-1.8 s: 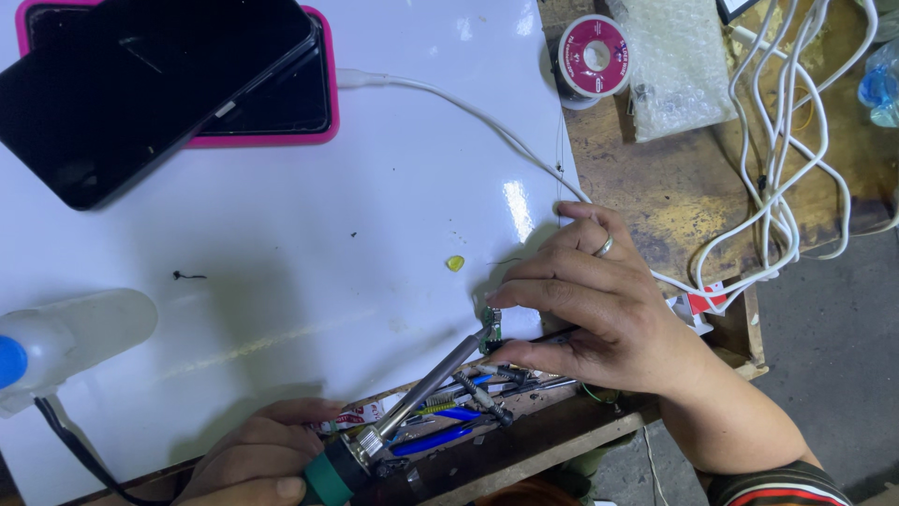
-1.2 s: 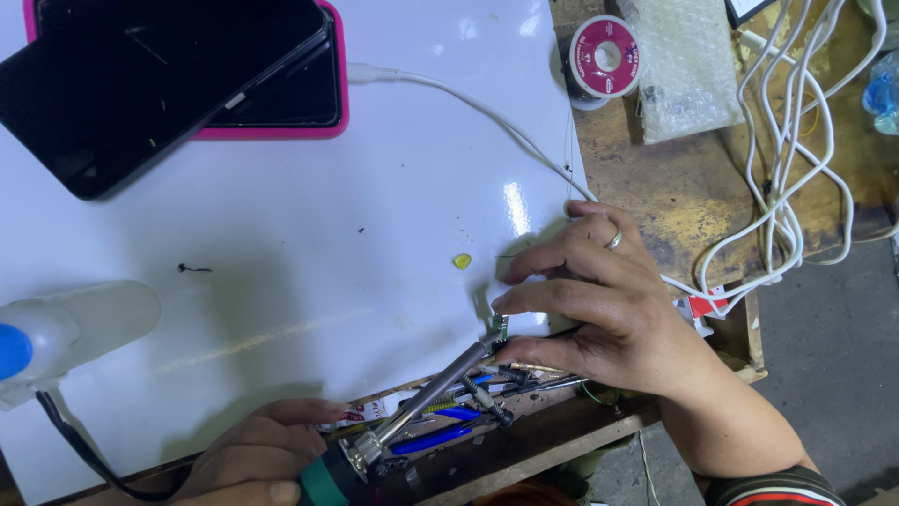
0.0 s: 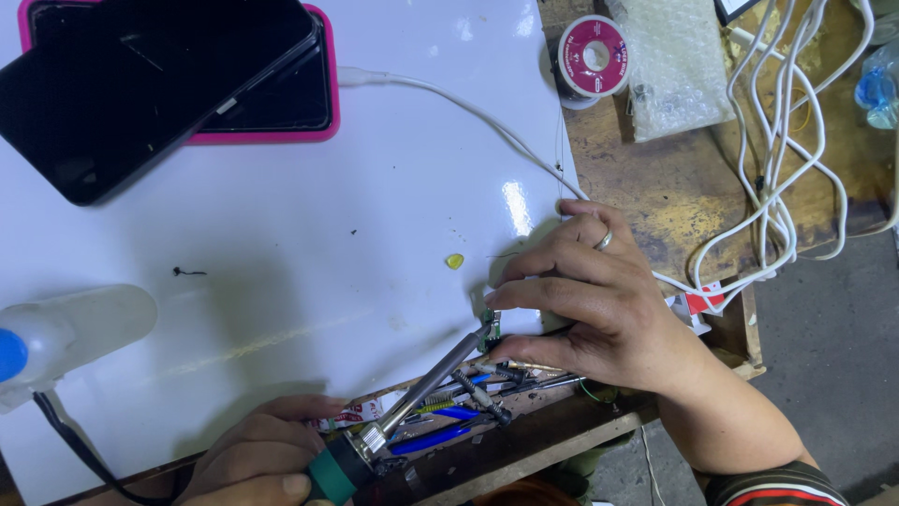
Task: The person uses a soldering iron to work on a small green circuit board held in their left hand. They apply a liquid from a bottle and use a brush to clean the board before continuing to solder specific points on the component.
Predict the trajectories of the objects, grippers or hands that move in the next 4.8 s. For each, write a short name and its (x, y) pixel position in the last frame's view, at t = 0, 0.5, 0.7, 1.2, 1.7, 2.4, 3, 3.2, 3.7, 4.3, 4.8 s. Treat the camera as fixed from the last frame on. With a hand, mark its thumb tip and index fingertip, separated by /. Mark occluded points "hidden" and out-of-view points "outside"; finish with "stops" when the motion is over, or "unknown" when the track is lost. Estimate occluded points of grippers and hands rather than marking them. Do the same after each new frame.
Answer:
left hand: (312, 495)/(299, 472) (285, 497)/(287, 478) (280, 496)/(284, 482) (292, 498)/(289, 472) (328, 493)/(296, 465) (298, 492)/(291, 467) (294, 489)/(295, 467) (296, 490)/(295, 466) (290, 494)/(290, 470) (332, 484)/(291, 465) (318, 486)/(268, 465)

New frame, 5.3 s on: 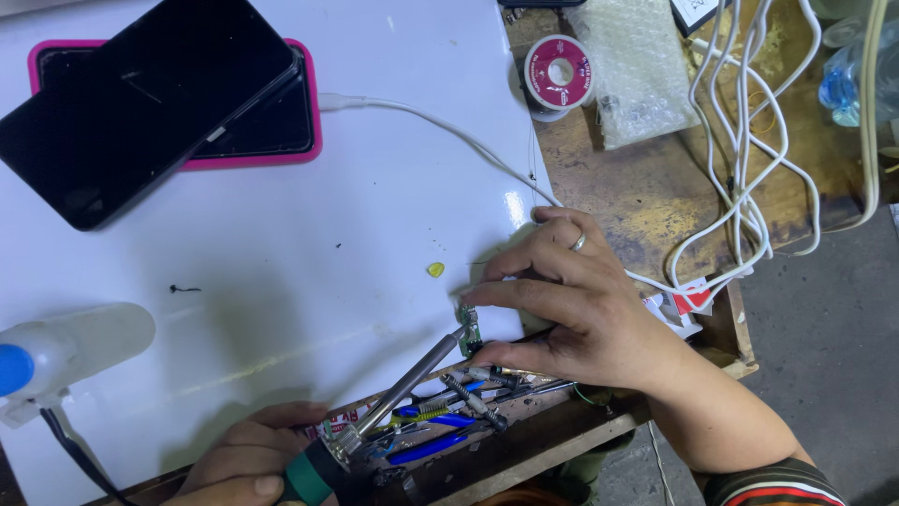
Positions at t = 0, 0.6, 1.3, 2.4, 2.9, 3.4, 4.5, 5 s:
soldering iron with green handle: (348, 440) (348, 437) (356, 432) (358, 433) (352, 436) (338, 450) (313, 476) (322, 465)
left hand: (279, 502)/(271, 477) (295, 496)/(271, 473) (310, 466)/(256, 466) (320, 475)/(275, 464) (305, 491)/(281, 468) outside/(264, 481) outside/(239, 499) outside/(237, 488)
right hand: (483, 373)/(473, 298) (483, 369)/(477, 311) (483, 368)/(480, 305) (484, 369)/(480, 302) (482, 369)/(480, 302) (484, 370)/(477, 292) (488, 344)/(482, 316) (488, 346)/(478, 313)

